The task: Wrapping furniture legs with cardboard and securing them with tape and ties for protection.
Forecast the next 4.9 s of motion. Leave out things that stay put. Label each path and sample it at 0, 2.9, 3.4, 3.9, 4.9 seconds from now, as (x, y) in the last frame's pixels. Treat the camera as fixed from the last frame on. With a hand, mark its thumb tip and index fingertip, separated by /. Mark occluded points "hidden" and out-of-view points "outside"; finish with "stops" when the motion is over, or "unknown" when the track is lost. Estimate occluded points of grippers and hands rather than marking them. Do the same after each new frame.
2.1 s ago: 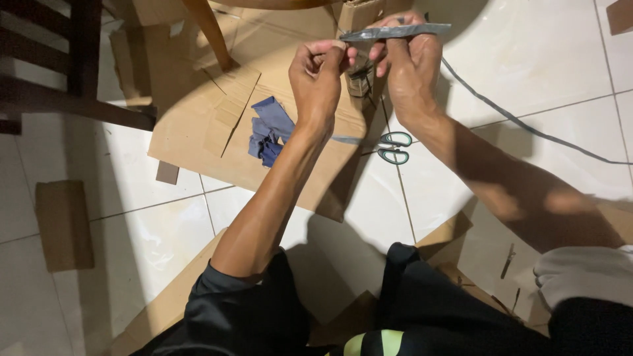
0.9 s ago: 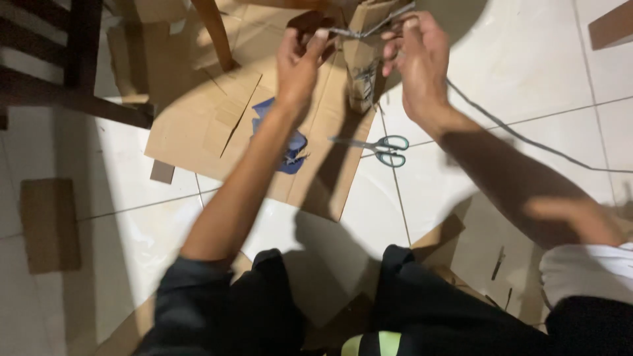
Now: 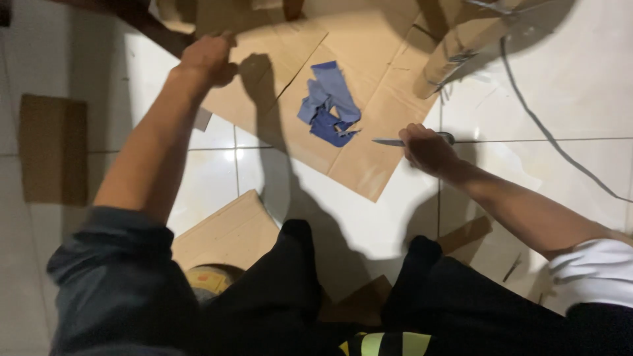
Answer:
round wooden table: (294, 8) (253, 11) (263, 12) (281, 14) outside
large flat cardboard sheet: (316, 84) (316, 84) (316, 84) (316, 84) (356, 60)
green-handled scissors: (410, 142) (448, 145) stops
right hand: (407, 148)/(409, 144) (425, 52)/(440, 50) (448, 26)/(474, 10) (437, 46)/(459, 41) (448, 28)/(476, 23)

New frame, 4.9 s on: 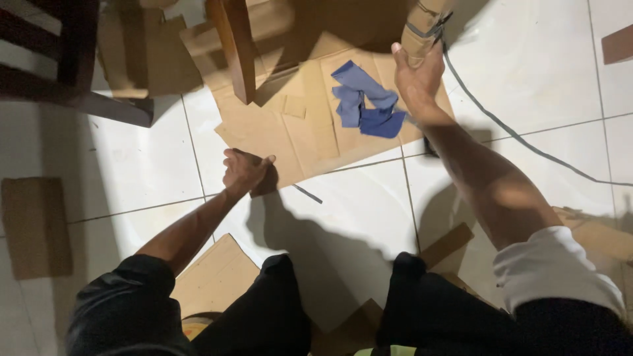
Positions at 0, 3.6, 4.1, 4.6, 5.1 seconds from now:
round wooden table: (234, 40) hidden hidden (293, 23) (294, 17)
large flat cardboard sheet: (316, 89) (375, 83) stops
blue cloth: (364, 99) (364, 99) (364, 99) (400, 108) outside

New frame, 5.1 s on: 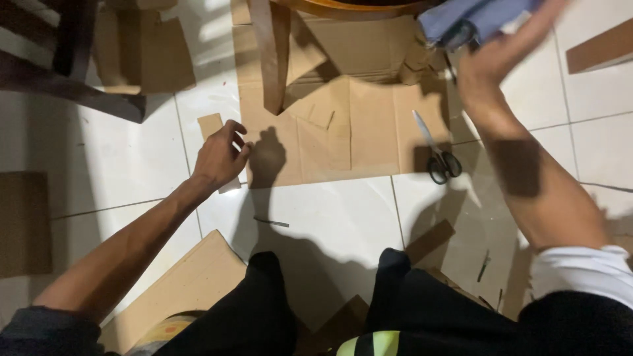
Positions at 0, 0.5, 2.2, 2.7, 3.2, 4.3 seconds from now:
blue cloth: (473, 20) (242, 57) (287, 52) (276, 84) hidden (270, 64)
left hand: (249, 145)/(243, 135) (265, 146)/(259, 137) unknown
right hand: (517, 21)/outside (299, 36)/outside (327, 21)/(340, 15) (297, 86)/(295, 87) unknown

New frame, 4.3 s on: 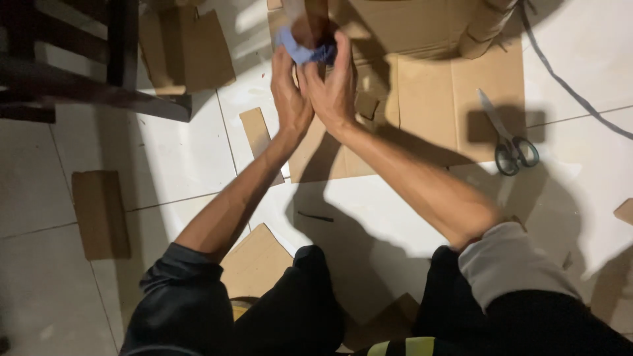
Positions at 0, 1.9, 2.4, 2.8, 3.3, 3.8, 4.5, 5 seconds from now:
blue cloth: (305, 49) (427, 84) (441, 89) stops
folded cardboard piece: (101, 215) (101, 215) (101, 215) (109, 212) (196, 139) (327, 54) (320, 72) (328, 67)
left hand: (302, 62)/(297, 38) (235, 262)/(219, 237) (197, 243)/(177, 237) (143, 236)/(128, 245) (203, 203)/(205, 200) (310, 89)/(271, 58) (316, 90)/(301, 69) (302, 96)/(305, 44)
right hand: (314, 65)/(332, 38) (442, 106)/(434, 100) (477, 138)/(493, 152) (512, 138)/(527, 146) (353, 166)/(353, 129) (351, 50)/(365, 57) (347, 65)/(353, 72) (310, 88)/(337, 73)

